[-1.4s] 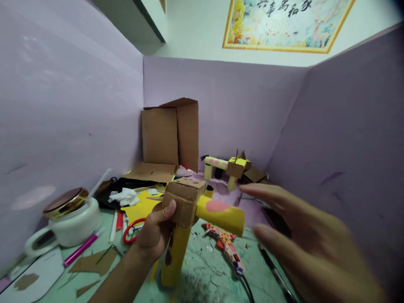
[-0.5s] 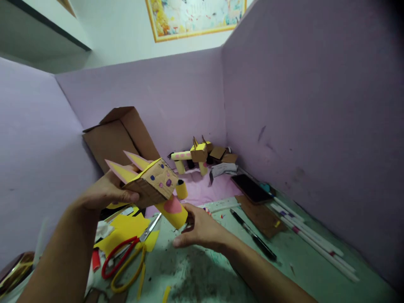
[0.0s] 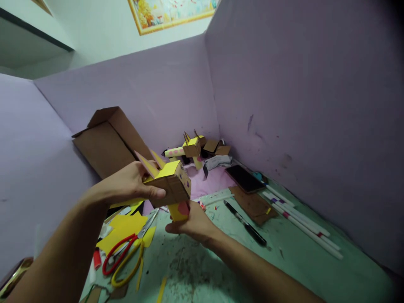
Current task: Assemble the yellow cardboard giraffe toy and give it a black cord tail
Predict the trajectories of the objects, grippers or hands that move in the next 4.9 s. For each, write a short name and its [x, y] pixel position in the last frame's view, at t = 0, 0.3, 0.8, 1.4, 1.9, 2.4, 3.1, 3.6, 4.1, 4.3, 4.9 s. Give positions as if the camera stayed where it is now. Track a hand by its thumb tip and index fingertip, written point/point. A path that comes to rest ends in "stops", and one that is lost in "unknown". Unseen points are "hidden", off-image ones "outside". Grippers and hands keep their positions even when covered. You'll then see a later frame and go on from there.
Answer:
yellow cardboard giraffe with purple spots: [170, 187] [174, 179] [157, 203] [151, 227] [146, 234] [150, 230] [190, 182] [201, 174] [182, 193] [175, 211] [186, 222]
short yellow cardboard tube: [175, 187] [175, 187] [175, 187] [175, 187] [175, 187] [175, 187] [175, 187] [175, 185] [155, 219] [142, 241] [150, 250]
left hand: [167, 194]/[174, 178] [144, 192]/[142, 159] [83, 230]/[100, 206] [100, 238]/[105, 222] [103, 243]/[113, 221] [98, 239]/[112, 219] [108, 217]/[118, 215] [181, 189]/[169, 179] unknown
right hand: [164, 231]/[170, 210] [176, 218]/[180, 207] [167, 244]/[169, 228] [186, 264]/[178, 248] [181, 244]/[186, 195] [168, 248]/[174, 201] [192, 207]/[204, 175] [206, 190]/[220, 165] [192, 212]/[202, 179] [187, 228]/[193, 189] [199, 238]/[203, 195]

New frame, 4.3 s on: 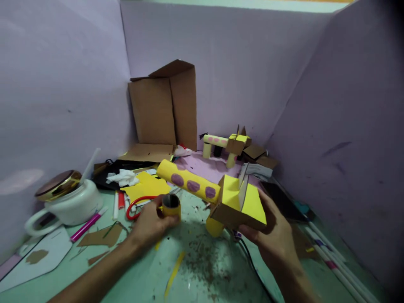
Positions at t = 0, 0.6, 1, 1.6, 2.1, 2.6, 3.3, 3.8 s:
yellow cardboard giraffe with purple spots: [222, 199] [213, 213] [212, 213] [246, 184] [235, 152] [225, 156] [222, 157] [221, 157]
short yellow cardboard tube: [171, 207] [170, 219] [169, 218] [180, 210] [201, 167] [203, 170] [196, 168] [196, 167]
left hand: [177, 215]/[175, 203] [175, 229]/[176, 214] [176, 228]/[176, 211] [186, 219]/[183, 208] [203, 176]/[201, 169] [203, 179]/[203, 170] [198, 177]/[197, 170] [198, 176]/[197, 167]
right hand: [239, 223]/[250, 187] [236, 236]/[248, 196] [234, 235]/[242, 197] [266, 201]/[276, 173] [248, 165]/[255, 150] [237, 169]/[240, 153] [235, 170]/[239, 154] [233, 169]/[240, 152]

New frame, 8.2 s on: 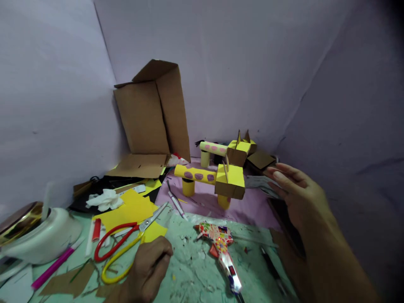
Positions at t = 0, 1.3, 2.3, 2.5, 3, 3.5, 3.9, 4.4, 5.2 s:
yellow cardboard giraffe with purple spots: [217, 179] [219, 180] [219, 177] [220, 176] [187, 244] [162, 257] [169, 190] [169, 187] [151, 200]
short yellow cardboard tube: [188, 188] [188, 188] [183, 181] [171, 184] [116, 203] [90, 201] [99, 203] [128, 223] [138, 282]
left hand: [167, 255]/[170, 264] [175, 188]/[181, 175] [189, 182]/[186, 178] [178, 188]/[174, 181] [115, 200]/[117, 191] [91, 197]/[89, 191] [99, 198]/[102, 192] [125, 214]/[143, 206] outside/[158, 274]
right hand: [274, 172]/[278, 167] [231, 195]/[239, 171] [237, 180]/[232, 180] [238, 178]/[226, 179] [209, 250]/[181, 256] [162, 274]/[134, 282] [185, 210]/[182, 189] [184, 202]/[177, 187] [200, 205]/[200, 197]

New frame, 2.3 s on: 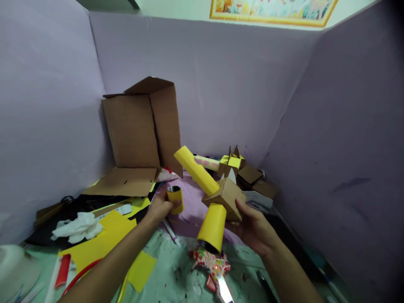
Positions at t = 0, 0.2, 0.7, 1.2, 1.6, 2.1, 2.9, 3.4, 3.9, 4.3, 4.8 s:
yellow cardboard giraffe with purple spots: [215, 195] [216, 195] [187, 290] outside [163, 215] [161, 208] [138, 224] stops
short yellow cardboard tube: [175, 199] [163, 204] [96, 234] [59, 235] [73, 236] [110, 261] outside outside outside outside outside
floral hot glue gun: [215, 267] [215, 267] [215, 267] [215, 267] [215, 267] [215, 267] [215, 267] [214, 267] [225, 261] [247, 267] [220, 277]
left hand: [182, 200]/[179, 195] [171, 210]/[167, 200] [95, 232]/[98, 219] [62, 229]/[61, 221] [73, 230]/[77, 220] [106, 249]/[130, 235] outside outside outside outside/[186, 292] outside
right hand: [233, 199]/[227, 198] [233, 197]/[222, 198] [213, 295]/outside outside [181, 239]/[177, 211] [178, 226]/[169, 207] [195, 230]/[196, 219] [216, 297]/[231, 294] [225, 284]/[231, 292] outside/[224, 290] outside/[200, 296]

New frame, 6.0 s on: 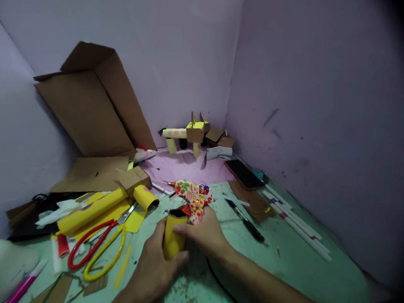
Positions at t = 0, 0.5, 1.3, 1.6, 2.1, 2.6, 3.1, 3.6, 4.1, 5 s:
short yellow cardboard tube: [175, 234] [175, 233] [166, 226] [170, 228] [163, 223] [164, 225] [172, 232] [169, 228] [161, 225] [172, 234]
floral hot glue gun: [194, 196] [193, 201] [192, 194] [193, 195] [200, 190] [196, 191] [172, 197] [181, 182] [201, 184] [182, 203]
left hand: [186, 250]/[176, 219] [187, 245]/[184, 223] [178, 237]/[176, 222] [181, 242]/[179, 220] [174, 231]/[169, 218] [175, 239]/[172, 224] [181, 245]/[181, 221] [180, 240]/[177, 221] [158, 217]/[168, 219] [178, 244]/[175, 223]
right hand: [170, 231]/[179, 209] [170, 238]/[173, 217] [176, 224]/[179, 204] [177, 224]/[178, 208] [187, 212]/[188, 206] [189, 204]/[197, 210] [167, 208]/[175, 204] [174, 192]/[182, 191] [194, 194]/[195, 199] [178, 228]/[175, 215]

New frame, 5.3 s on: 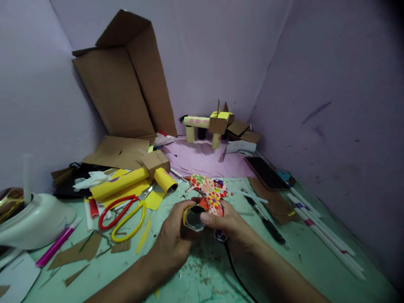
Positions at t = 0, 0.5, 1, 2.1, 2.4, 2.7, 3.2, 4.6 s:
short yellow cardboard tube: [193, 219] [192, 216] [186, 208] [185, 207] [186, 208] [186, 208] [186, 208] [181, 204]
floral hot glue gun: [210, 191] [212, 189] [231, 190] [224, 213] [223, 213] [224, 212] [225, 209] [226, 205]
left hand: [197, 228]/[195, 205] [193, 224]/[195, 205] [190, 218]/[187, 199] [175, 215]/[186, 198] [175, 216]/[186, 198] [175, 216]/[186, 198] [174, 215]/[186, 198] [175, 209]/[179, 193]
right hand: [201, 216]/[196, 200] [201, 211]/[196, 198] [218, 209]/[214, 201] [218, 229]/[211, 226] [216, 230]/[208, 224] [217, 231]/[208, 220] [216, 223]/[208, 214] [218, 221]/[213, 211]

